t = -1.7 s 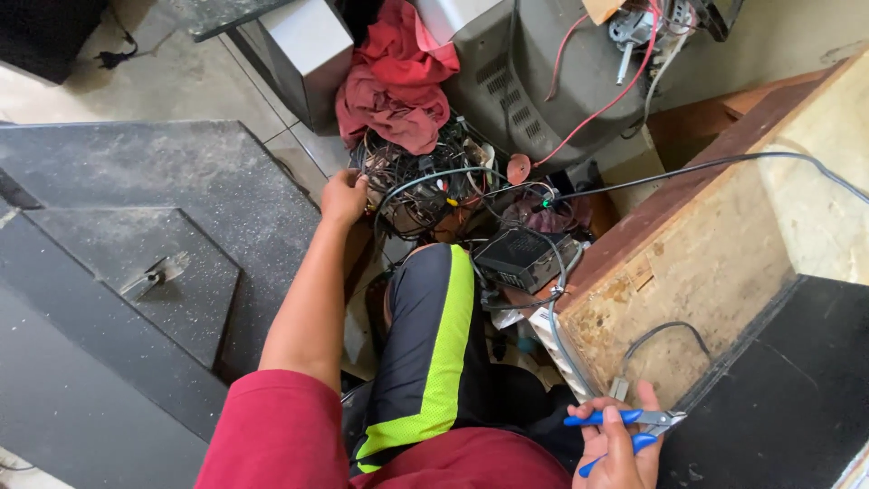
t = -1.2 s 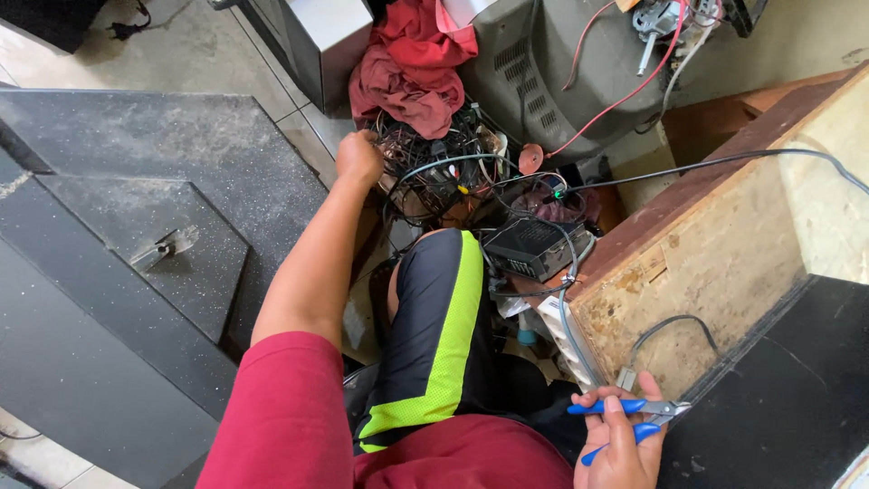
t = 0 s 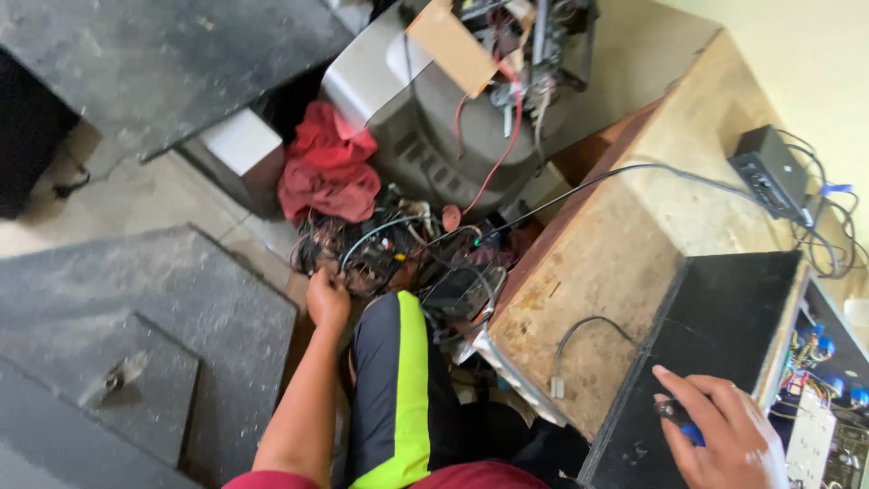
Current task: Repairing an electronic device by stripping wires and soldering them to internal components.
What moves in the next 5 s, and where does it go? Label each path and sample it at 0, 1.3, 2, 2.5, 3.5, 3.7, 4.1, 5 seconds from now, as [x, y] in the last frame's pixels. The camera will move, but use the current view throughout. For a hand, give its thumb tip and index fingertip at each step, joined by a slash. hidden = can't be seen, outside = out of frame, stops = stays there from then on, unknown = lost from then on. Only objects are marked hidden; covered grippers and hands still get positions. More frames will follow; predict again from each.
blue-handled flush cutters: [682, 424] [685, 413] [706, 416] [695, 414] outside outside outside outside
short gray cable with connector: [587, 321] [587, 321] [587, 321] [587, 321] outside outside outside outside
left hand: [341, 275]/[336, 268] [352, 261]/[352, 255] [441, 248]/[439, 240] [517, 267]/[519, 259] [730, 237]/[759, 216] outside outside outside
right hand: [667, 415]/[659, 373] [671, 408]/[660, 372] [683, 386]/[677, 377] [685, 405]/[683, 377] outside outside outside outside

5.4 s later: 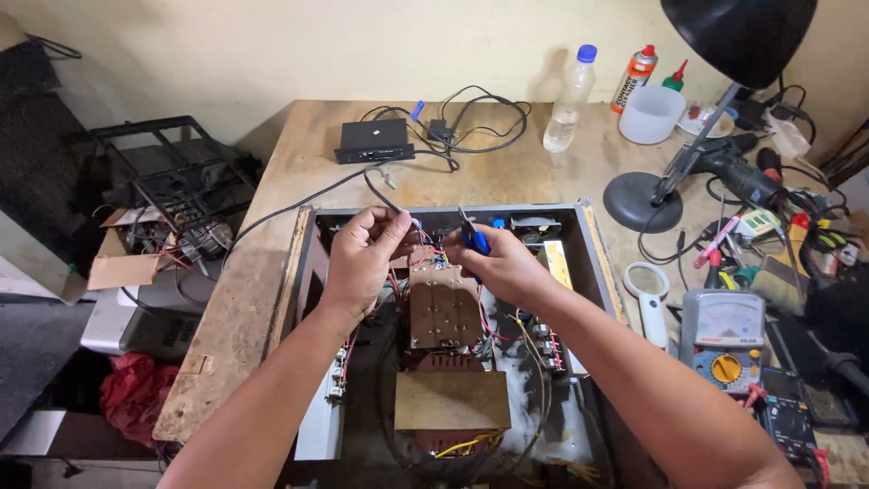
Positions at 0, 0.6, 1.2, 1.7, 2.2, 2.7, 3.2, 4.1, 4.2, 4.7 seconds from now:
blue-handled flush cutters: [474, 236] [455, 261] stops
short gray cable with connector: [380, 194] [394, 197] [396, 202] [399, 207] [404, 210] [408, 212] [405, 208] [413, 212] [412, 212] [396, 197]
left hand: [407, 213]/[407, 221] [421, 224]/[418, 231] [426, 228]/[424, 236] [420, 230]/[418, 238] [422, 238]/[421, 243] [422, 236]/[423, 242] [423, 235]/[422, 242] [428, 237]/[426, 244] [428, 237]/[426, 245] [415, 221]/[418, 229]
right hand: [450, 250]/[447, 239] [448, 281]/[438, 275] [454, 268]/[448, 251] [454, 273]/[447, 252] [445, 275]/[446, 264] [443, 274]/[452, 270] [447, 269]/[451, 253] [437, 270]/[449, 271] [437, 270]/[450, 273] [446, 276]/[458, 275]

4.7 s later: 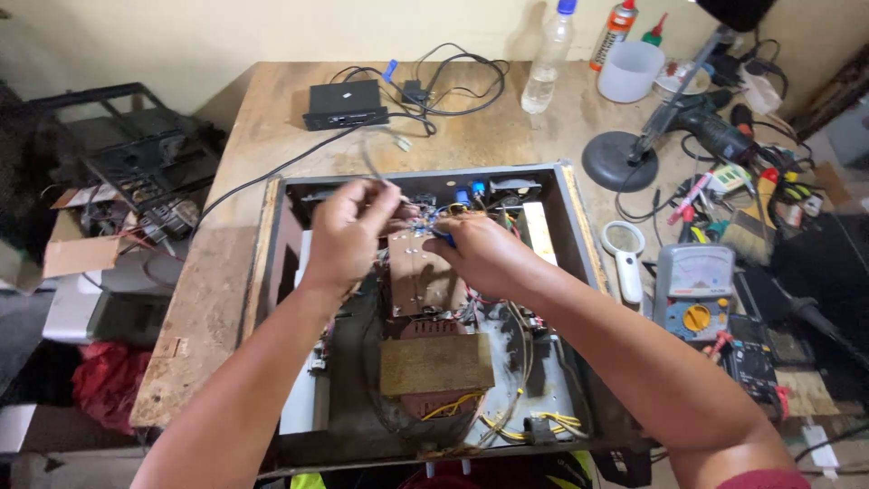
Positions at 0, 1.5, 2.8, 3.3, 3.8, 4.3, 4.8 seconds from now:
blue-handled flush cutters: [440, 234] hidden [631, 318] stops
short gray cable with connector: [372, 163] [453, 189] [536, 277] [505, 204] [506, 144] [597, 156] [614, 205]
left hand: [393, 187]/[397, 196] [446, 250]/[442, 241] [510, 307]/[511, 302] [502, 211]/[496, 212] [485, 122]/[480, 130] [573, 108]/[572, 118] [607, 107]/[607, 116]
right hand: [428, 244]/[440, 243] [451, 242]/[451, 258] [528, 318]/[539, 335] [506, 209]/[494, 245] [511, 155]/[492, 174] [610, 170]/[603, 205] [701, 233]/[693, 279]

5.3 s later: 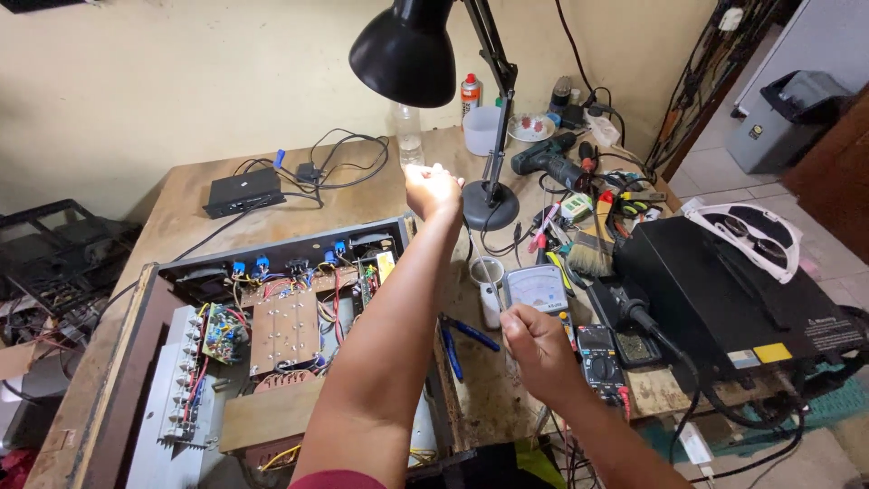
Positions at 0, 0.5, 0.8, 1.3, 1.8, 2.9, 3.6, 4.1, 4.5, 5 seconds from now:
short gray cable with connector: [468, 242] [482, 248] [486, 251] [474, 228] [485, 236] hidden hidden outside outside hidden
thin white wire: [486, 265] [509, 298] [516, 305] [534, 285] hidden [503, 401] outside outside [446, 404] [439, 239]
thin black wire: hidden hidden hidden hidden hidden hidden hidden hidden [439, 221] [452, 339]
left hand: [432, 171]/[434, 176] [444, 185]/[447, 179] [445, 180]/[449, 179] [446, 166]/[449, 177] [483, 241]/[497, 211] [507, 424]/[503, 444] outside outside [446, 429]/[440, 422] [468, 277]/[467, 276]
right hand: [508, 316]/[518, 350] [534, 363]/[549, 391] [545, 377]/[556, 405] [563, 312]/[560, 344] [526, 223]/[523, 252] [504, 404]/[485, 389] outside outside [458, 368]/[464, 353] [477, 360]/[489, 352]

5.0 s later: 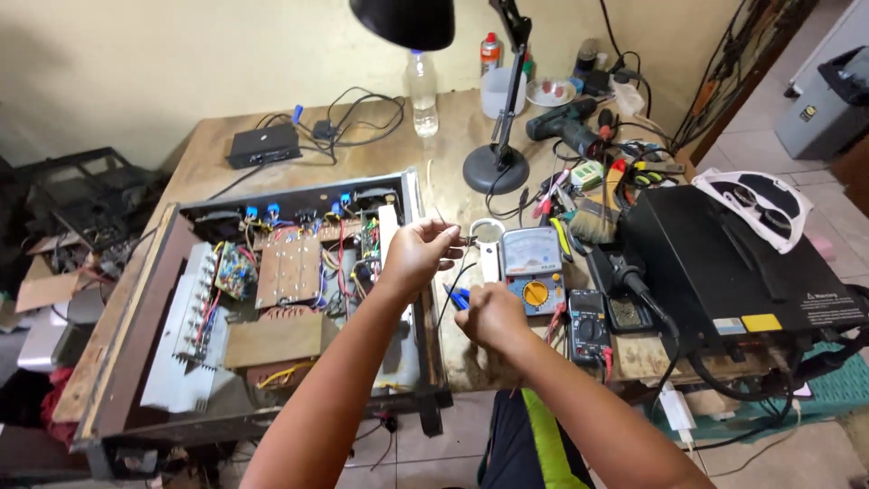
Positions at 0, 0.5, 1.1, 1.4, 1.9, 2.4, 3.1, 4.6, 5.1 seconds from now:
blue-handled flush cutters: [459, 297] [508, 280] [483, 278] [476, 273] [463, 296] [471, 315] stops
thin white wire: [432, 193] [443, 177] [430, 184] [423, 191] [437, 190] [436, 200] [435, 213] [474, 221] [463, 212]
thin black wire: [445, 296] [453, 284] [448, 285] [446, 285] [453, 270] stops
yellow-handled wire stripper: [562, 234] [562, 234] [562, 234] [562, 234] [562, 234] hidden hidden [591, 148] [586, 129]
left hand: [457, 231]/[458, 231] [459, 232]/[463, 229] [460, 234]/[460, 234] [452, 233]/[455, 236] [449, 231]/[450, 228] [461, 235]/[469, 222] [433, 189]/[429, 185] [476, 228]/[472, 224] [463, 220]/[461, 215]
right hand: [465, 316]/[479, 310] [526, 290]/[511, 299] [492, 268]/[484, 290] [486, 266]/[478, 287] [462, 317]/[474, 300] [550, 205]/[553, 206] [566, 219]/[572, 219] [599, 159]/[602, 157] [602, 139]/[584, 140]

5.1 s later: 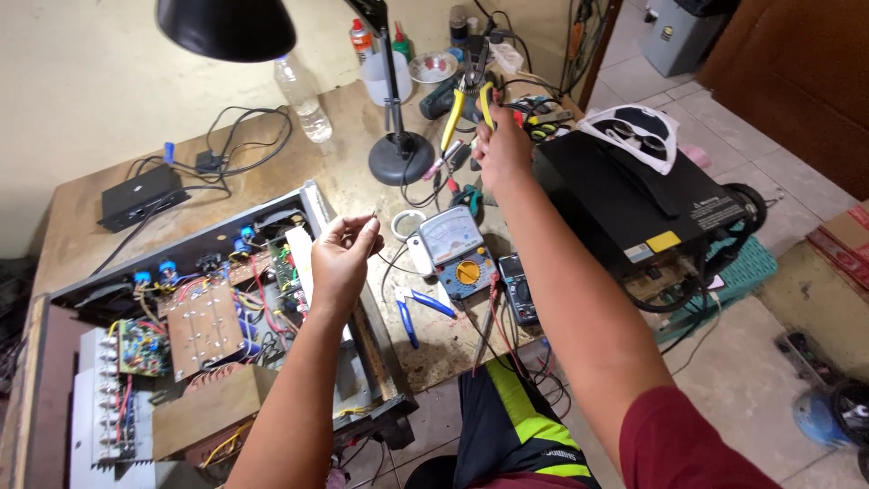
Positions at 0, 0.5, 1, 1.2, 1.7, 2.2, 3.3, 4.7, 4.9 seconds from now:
thin white wire: [375, 213] [353, 216] [314, 211] [312, 212] [325, 212] [325, 212] [331, 212] [339, 217] [341, 218]
yellow-handled wire stripper: [471, 98] [420, 171] [321, 248] [315, 245] [327, 239] [334, 238] [330, 240] [351, 243] [352, 244]
left hand: [376, 221]/[373, 217] [348, 218]/[349, 214] [314, 213]/[317, 212] [314, 214]/[317, 213] [325, 216]/[323, 212] [329, 216]/[324, 211] [332, 214]/[332, 211] [340, 220]/[342, 215] [353, 221]/[360, 232]
right hand: [490, 104]/[474, 108] [428, 188]/[438, 179] [372, 244]/[366, 256] [374, 234]/[368, 260] [376, 236]/[374, 261] [376, 244]/[377, 267] [373, 243]/[375, 269] [380, 246]/[396, 264] [382, 247]/[402, 269]

